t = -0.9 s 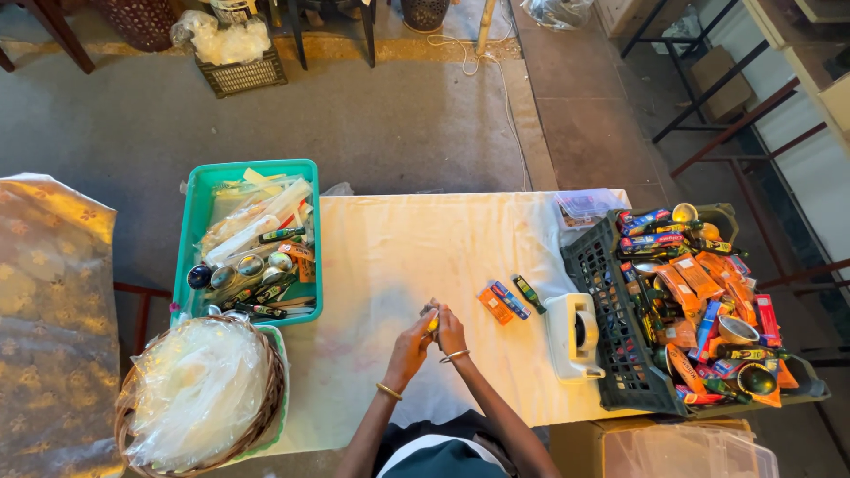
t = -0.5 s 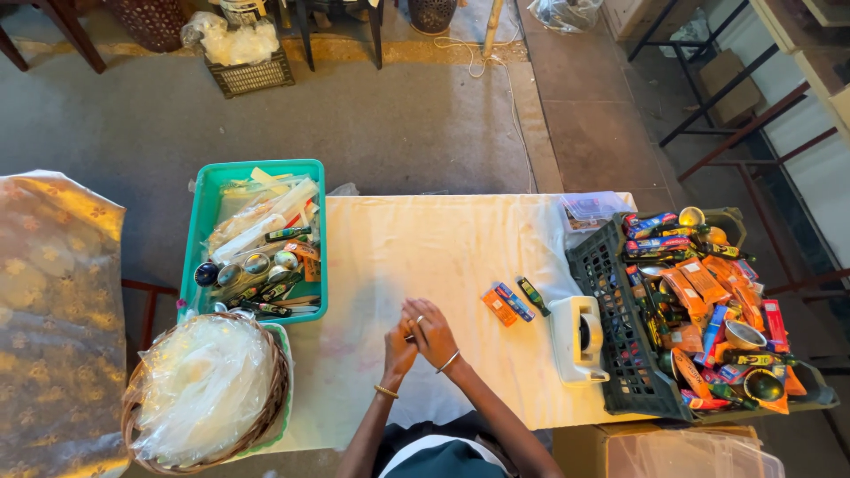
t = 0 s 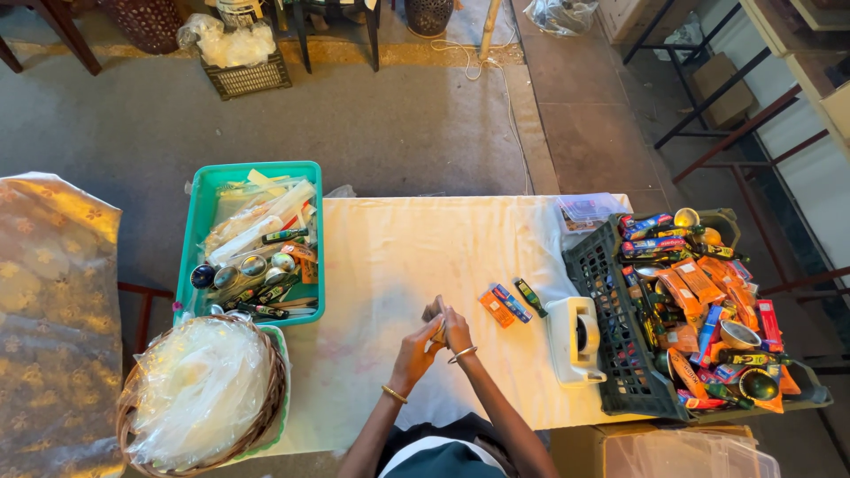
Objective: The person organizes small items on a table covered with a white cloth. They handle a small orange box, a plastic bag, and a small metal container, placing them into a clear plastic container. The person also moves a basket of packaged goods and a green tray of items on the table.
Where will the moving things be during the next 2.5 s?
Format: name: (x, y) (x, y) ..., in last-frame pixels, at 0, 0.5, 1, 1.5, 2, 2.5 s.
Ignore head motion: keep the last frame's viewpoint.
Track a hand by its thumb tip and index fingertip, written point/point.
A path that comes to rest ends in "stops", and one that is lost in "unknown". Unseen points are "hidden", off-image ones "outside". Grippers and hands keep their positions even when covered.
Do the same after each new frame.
small yellow and dark item in clear plastic wrap: (433, 325) (425, 322) (431, 324) (436, 325) (430, 325) (420, 339)
left hand: (440, 342)/(443, 316) (432, 342)/(430, 319) (423, 333)/(422, 334) (437, 339)/(441, 315) (432, 338)/(432, 318) (429, 338)/(427, 323)
right hand: (447, 305)/(432, 309) (435, 306)/(423, 303) (412, 322)/(405, 309) (449, 303)/(435, 297) (442, 304)/(426, 297) (419, 316)/(415, 305)

